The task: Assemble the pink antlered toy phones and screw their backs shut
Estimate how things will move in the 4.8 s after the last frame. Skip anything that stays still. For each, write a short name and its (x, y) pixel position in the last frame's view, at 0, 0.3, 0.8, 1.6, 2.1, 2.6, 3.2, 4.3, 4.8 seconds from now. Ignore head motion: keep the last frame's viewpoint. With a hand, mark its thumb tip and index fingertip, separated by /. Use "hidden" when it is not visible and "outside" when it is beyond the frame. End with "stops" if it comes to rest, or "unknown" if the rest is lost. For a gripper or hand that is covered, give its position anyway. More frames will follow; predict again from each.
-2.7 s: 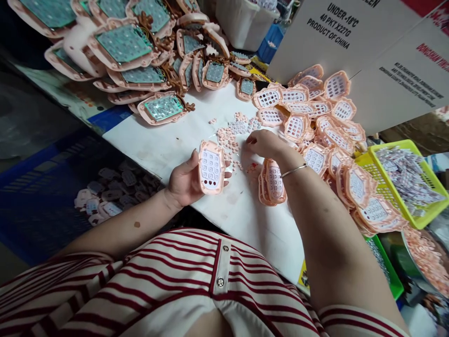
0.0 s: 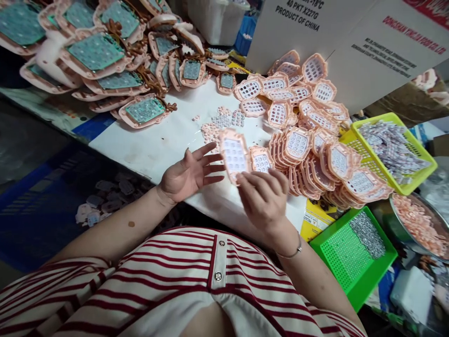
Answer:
pink toy phone front shell: (234, 156) (267, 167) (269, 172) (271, 173) stops
pink toy phone front shell: (253, 108) (253, 108) (256, 110) (251, 92) (215, 165) (196, 135) (194, 146) (216, 177) (205, 168)
translucent number keypad: (238, 118) (238, 118) (238, 118) (238, 118) (238, 118) (242, 123) (230, 115) (216, 173) (205, 167)
left hand: (194, 147)/(217, 146) (247, 126)/(245, 115) (257, 122)/(253, 102) (253, 108)/(238, 71) (207, 199)/(219, 134) (184, 114)/(203, 120) (161, 119)/(206, 128) (184, 148)/(229, 155) (175, 142)/(219, 146)
right hand: (241, 189)/(230, 178) (270, 190)/(270, 177) (278, 191)/(276, 185) (284, 197)/(283, 193) (225, 163)/(219, 167) (243, 121)/(243, 118) (234, 109)/(240, 117) (207, 208)/(208, 184) (200, 197)/(203, 169)

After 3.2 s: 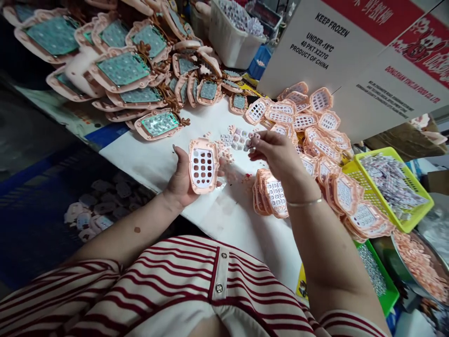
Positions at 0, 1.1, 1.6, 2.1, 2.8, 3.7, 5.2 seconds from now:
pink toy phone front shell: (203, 167) (221, 199) (210, 187) (230, 183) (235, 190) (209, 192) (194, 178)
translucent number keypad: (241, 139) (223, 197) (210, 187) (219, 188) (234, 189) (207, 192) (194, 175)
left hand: (175, 138)/(216, 148) (194, 170)/(236, 178) (184, 160)/(226, 166) (232, 182)/(233, 156) (236, 202)/(227, 155) (181, 166)/(227, 168) (165, 152)/(208, 157)
right hand: (247, 135)/(250, 142) (211, 233)/(213, 208) (204, 221)/(209, 189) (228, 208)/(223, 178) (248, 196)/(236, 179) (201, 226)/(203, 196) (246, 192)/(244, 181)

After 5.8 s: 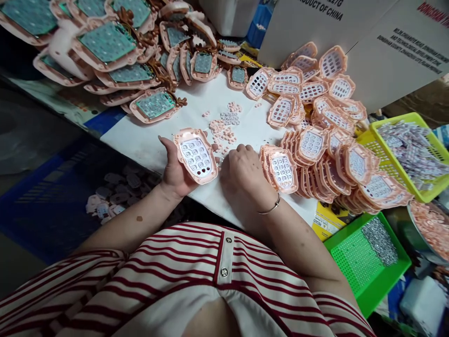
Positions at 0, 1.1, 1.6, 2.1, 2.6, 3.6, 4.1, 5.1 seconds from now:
pink toy phone front shell: (196, 156) (215, 163) (219, 168) (277, 164) (286, 166) (281, 168) stops
pink toy phone front shell: (281, 110) (281, 110) (281, 110) (281, 110) (291, 112) (199, 129) (195, 139) (227, 171)
translucent number keypad: (196, 154) (215, 163) (219, 168) (276, 161) (285, 165) (281, 166) stops
translucent number keypad: (229, 118) (229, 118) (229, 118) (229, 118) (231, 119) (233, 121) (234, 103) (228, 170)
left hand: (159, 131)/(206, 132) (184, 141)/(222, 145) (191, 141)/(230, 151) (229, 139)/(255, 154) (284, 130)/(293, 128) (191, 123)/(198, 116) (186, 117)/(201, 115) (202, 163)/(249, 162)
right hand: (234, 158)/(231, 160) (218, 194)/(211, 182) (222, 207)/(217, 193) (280, 189)/(271, 177) (285, 195)/(284, 185) (248, 124)/(239, 120) (238, 102)/(234, 102) (223, 202)/(220, 182)

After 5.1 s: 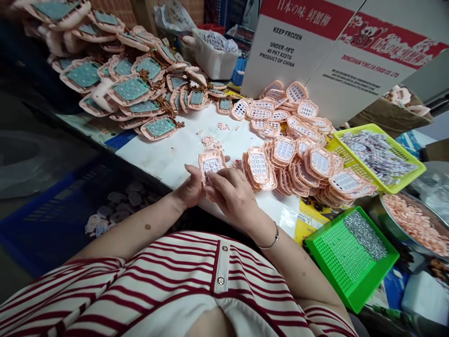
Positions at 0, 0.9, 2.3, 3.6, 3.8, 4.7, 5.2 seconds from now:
pink toy phone front shell: (212, 168) (187, 176) (214, 186) (214, 189) (214, 191) (241, 200) (248, 202)
pink antlered phone back with green circuit board: (159, 127) (159, 127) (159, 127) (159, 127) (159, 127) (159, 127) (176, 151)
translucent number keypad: (212, 166) (187, 174) (214, 185) (214, 188) (215, 188) (241, 198) (247, 201)
left hand: (190, 156)/(229, 160) (154, 153)/(201, 159) (188, 165)/(227, 169) (188, 166)/(228, 179) (193, 165)/(230, 178) (193, 143)/(201, 142) unknown
right hand: (207, 187)/(205, 174) (225, 171)/(221, 172) (220, 214)/(212, 203) (211, 235)/(216, 205) (214, 232)/(212, 209) (254, 207)/(231, 191) (261, 210)/(238, 191)

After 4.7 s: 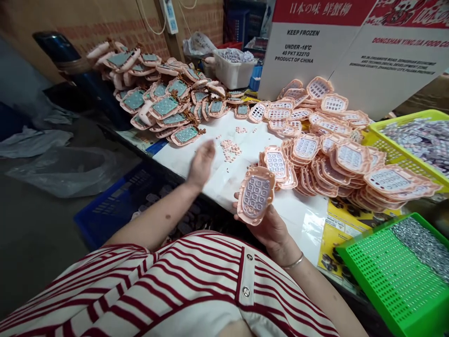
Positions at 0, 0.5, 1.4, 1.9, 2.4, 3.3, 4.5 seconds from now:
pink toy phone front shell: (255, 196) (263, 200) (276, 186) (269, 198) (252, 203) (252, 203) (243, 209)
pink antlered phone back with green circuit board: (185, 135) (198, 153) (233, 203) (228, 212) (230, 196) (246, 201) (243, 206)
translucent number keypad: (255, 195) (263, 199) (276, 185) (269, 197) (252, 202) hidden hidden
right hand: (268, 202)/(246, 189) (276, 206)/(253, 190) (287, 193)/(266, 176) (280, 207)/(260, 188) (250, 214)/(248, 196) (240, 219)/(242, 194) (246, 222)/(243, 200)

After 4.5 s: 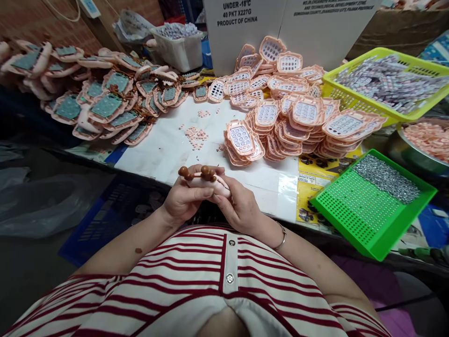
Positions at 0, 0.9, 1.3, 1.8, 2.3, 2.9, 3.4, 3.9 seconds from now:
pink toy phone front shell: (209, 185) (210, 180) (219, 184) (235, 189) (252, 194) (241, 197) (240, 203) (246, 193)
pink antlered phone back with green circuit board: (208, 183) (209, 175) (218, 181) (235, 186) (253, 191) (242, 196) (241, 202) (247, 191)
left hand: (213, 188)/(213, 173) (197, 173)/(200, 160) (210, 169)/(220, 164) (261, 184)/(257, 160) (249, 201)/(256, 182) (246, 201)/(248, 189) (250, 208)/(252, 198) (243, 196)/(247, 186)
right hand: (215, 197)/(209, 177) (219, 193)/(215, 182) (218, 184)/(223, 166) (245, 180)/(235, 175) (261, 195)/(265, 180) (256, 197)/(256, 173) (251, 202)/(249, 198) (249, 198)/(254, 186)

